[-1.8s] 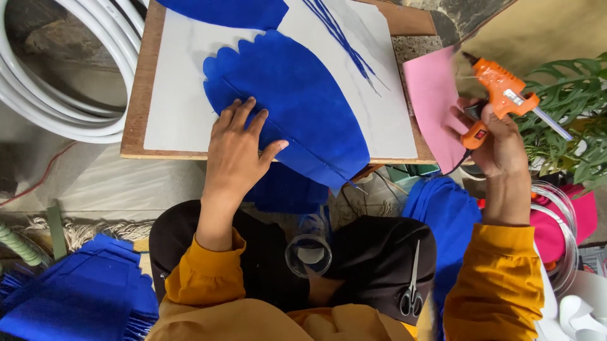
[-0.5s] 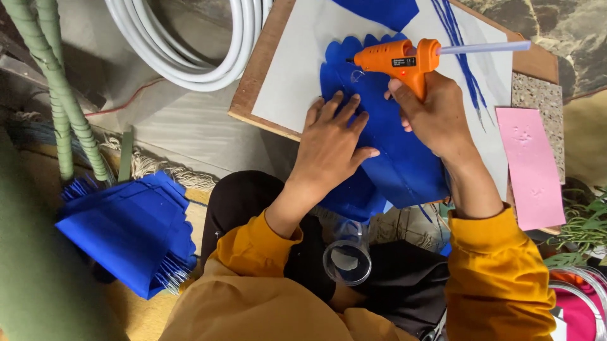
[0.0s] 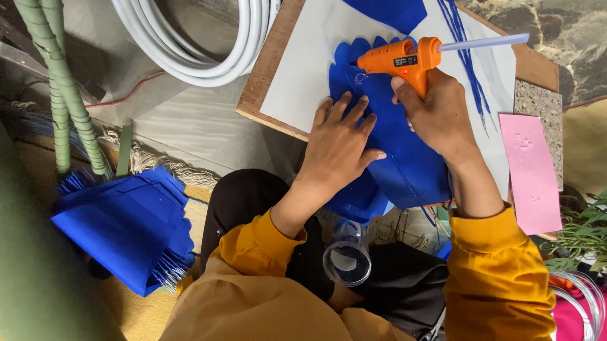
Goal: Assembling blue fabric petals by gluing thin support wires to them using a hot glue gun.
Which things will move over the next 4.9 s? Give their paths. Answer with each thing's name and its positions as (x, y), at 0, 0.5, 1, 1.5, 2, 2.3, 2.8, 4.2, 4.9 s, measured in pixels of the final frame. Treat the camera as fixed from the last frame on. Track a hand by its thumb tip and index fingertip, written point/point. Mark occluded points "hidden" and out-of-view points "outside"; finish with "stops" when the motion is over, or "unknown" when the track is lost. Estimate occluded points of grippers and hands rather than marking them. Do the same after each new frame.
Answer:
orange hot glue gun: (406, 61) (407, 59) (405, 57) (407, 59) (407, 57) (408, 56) (409, 58) outside (576, 181)
right hand: (393, 75)/(402, 93) (398, 76)/(406, 88) (397, 81)/(405, 79) (398, 76)/(412, 86) (396, 71)/(408, 85) (396, 72)/(409, 83) (399, 74)/(413, 86) outside/(603, 198) (533, 220)/(546, 214)

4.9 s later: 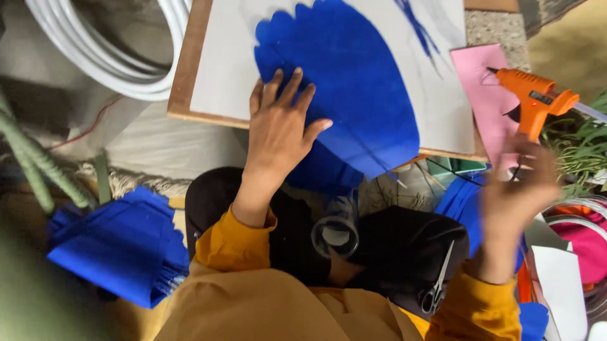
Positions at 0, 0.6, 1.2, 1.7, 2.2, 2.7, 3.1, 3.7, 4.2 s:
blue scalloped fabric petal: (340, 85) (330, 77) stops
thin blue support wire: (343, 131) (356, 88) (335, 95) (335, 95) (334, 92) (335, 92) (336, 95) (337, 93) (332, 100)
left hand: (331, 119)/(308, 85) (312, 101)/(289, 73) (313, 101)/(291, 63) (308, 100)/(287, 58) (304, 98)/(284, 59) (304, 98)/(283, 57) (307, 97)/(283, 60) (308, 95)/(281, 54) (308, 101)/(287, 69)
right hand: (495, 148)/(505, 139) (392, 134)/(382, 120) (381, 130)/(363, 116) (387, 131)/(368, 114) (391, 126)/(372, 111) (392, 126)/(373, 109) (392, 129)/(372, 113) (389, 128)/(372, 113) (378, 142)/(370, 117)

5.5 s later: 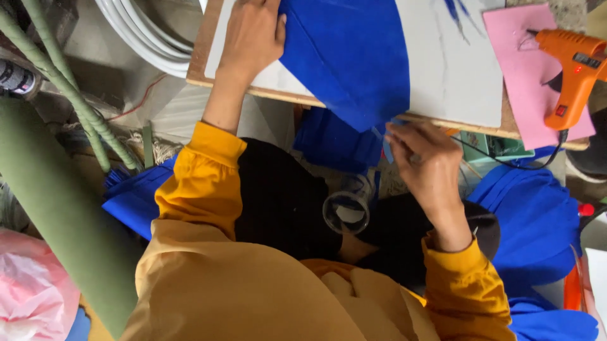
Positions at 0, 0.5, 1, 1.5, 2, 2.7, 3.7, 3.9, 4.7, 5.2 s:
orange hot glue gun: (579, 60) (579, 60) (579, 60) (579, 60) (579, 60) (579, 60) outside outside outside outside
blue scalloped fabric petal: (346, 47) (350, 41) (349, 38) (340, 32) (352, 47) (345, 35) (349, 41) (353, 38) (335, 37) (331, 38)
thin blue support wire: (327, 68) (333, 60) (332, 56) (330, 58) (324, 57) (324, 57) (324, 57) (325, 49) (332, 58) (329, 59)
left hand: (278, 16)/outside (277, 13)/outside (274, 10)/outside (308, 29)/outside (323, 28)/outside outside (317, 101)/(329, 85) (323, 104)/(339, 88) (316, 78)/(332, 64) (337, 83)/(333, 82)
right hand: (391, 138)/(390, 123) (392, 126)/(392, 114) (395, 127)/(391, 114) (407, 134)/(422, 114) (521, 143)/(544, 121) (594, 121)/outside (604, 73)/outside outside (359, 1)/(355, 0) (360, 3)/(356, 0)

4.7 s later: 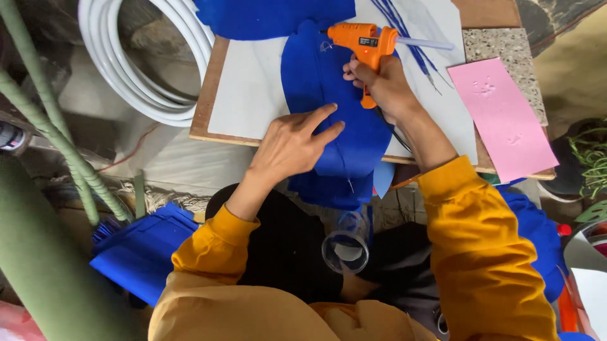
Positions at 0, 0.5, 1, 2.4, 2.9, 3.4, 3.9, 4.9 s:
orange hot glue gun: (365, 43) (368, 44) (367, 45) (349, 32) (349, 32) (346, 26) (346, 27) (352, 34)
thin blue support wire: (327, 109) (326, 111) (302, 116) (314, 111) (315, 109) stops
left hand: (320, 133)/(335, 121) (342, 139)/(339, 139) (317, 123)/(307, 106) (299, 114)/(300, 105) stops
right hand: (353, 65)/(348, 63) (354, 67)/(349, 63) (354, 68)/(349, 62) (340, 52)/(350, 64) (342, 51)/(352, 59) (339, 47)/(351, 57) (340, 48)/(351, 54) (345, 54)/(361, 57)

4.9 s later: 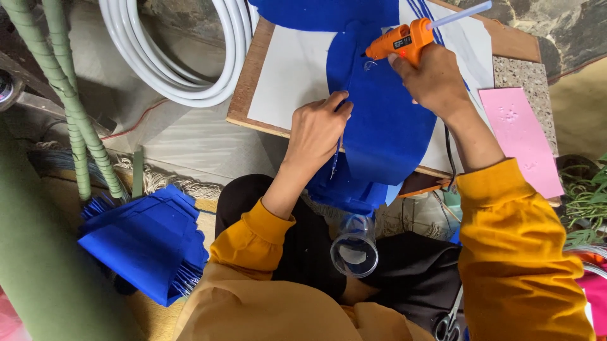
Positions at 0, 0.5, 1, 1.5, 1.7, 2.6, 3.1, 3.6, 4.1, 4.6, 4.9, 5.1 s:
orange hot glue gun: (404, 42) (405, 39) (405, 48) (407, 57) (410, 64) (415, 106) (423, 123) (438, 141) (444, 156) (446, 165) (445, 170) (445, 174)
blue scalloped fabric petal: (381, 104) (381, 104) (381, 104) (381, 104) (381, 104) (378, 97) (379, 88) (384, 86) stops
thin blue support wire: (344, 106) (345, 105) (345, 105) (344, 103) (345, 104) (345, 97) (346, 89) (352, 87) stops
left hand: (343, 111)/(344, 104) (343, 111)/(344, 104) (343, 111)/(344, 102) (343, 110)/(344, 102) (346, 108)/(349, 104) (347, 106)/(350, 102) (346, 102)/(348, 97) (338, 105)/(342, 105) (341, 101)/(346, 98) (343, 99)/(348, 95) stops
right hand: (395, 61)/(408, 67) (396, 58)/(406, 61) (396, 65)/(406, 79) (400, 75)/(412, 91) (404, 82)/(415, 99) (412, 111)/(423, 128) (417, 133)/(428, 144) (421, 150)/(449, 178) (427, 163)/(455, 187) (433, 174)/(459, 190) (433, 179)/(455, 187) (430, 180)/(466, 208)

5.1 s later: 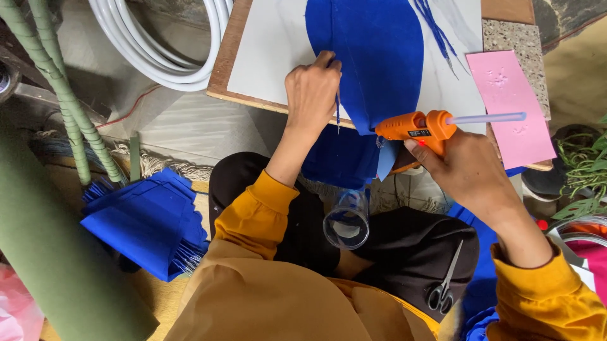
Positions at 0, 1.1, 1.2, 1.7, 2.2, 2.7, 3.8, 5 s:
orange hot glue gun: (421, 130) (420, 142) (434, 153) (601, 100) (570, 100) stops
blue scalloped fabric petal: (365, 52) (365, 52) (365, 52) (378, 60) (375, 67) (374, 66) (374, 58) (375, 55)
thin blue support wire: (335, 57) (333, 56) (334, 54) (350, 67) (359, 75) (342, 86) (362, 74) (362, 71)
left hand: (327, 71)/(331, 64) (330, 67)/(330, 64) (330, 68)/(330, 64) (343, 76)/(349, 62) (363, 78)/(353, 61) (344, 71)/(331, 65) (319, 27)/outside (355, 40)/outside
right hand: (415, 145)/(452, 172) (414, 159)/(437, 168) (425, 170)/(440, 170) (566, 114)/(576, 106) (519, 160)/(542, 146) (402, 118)/(404, 110) (402, 145)/(406, 135) (401, 147)/(402, 137)

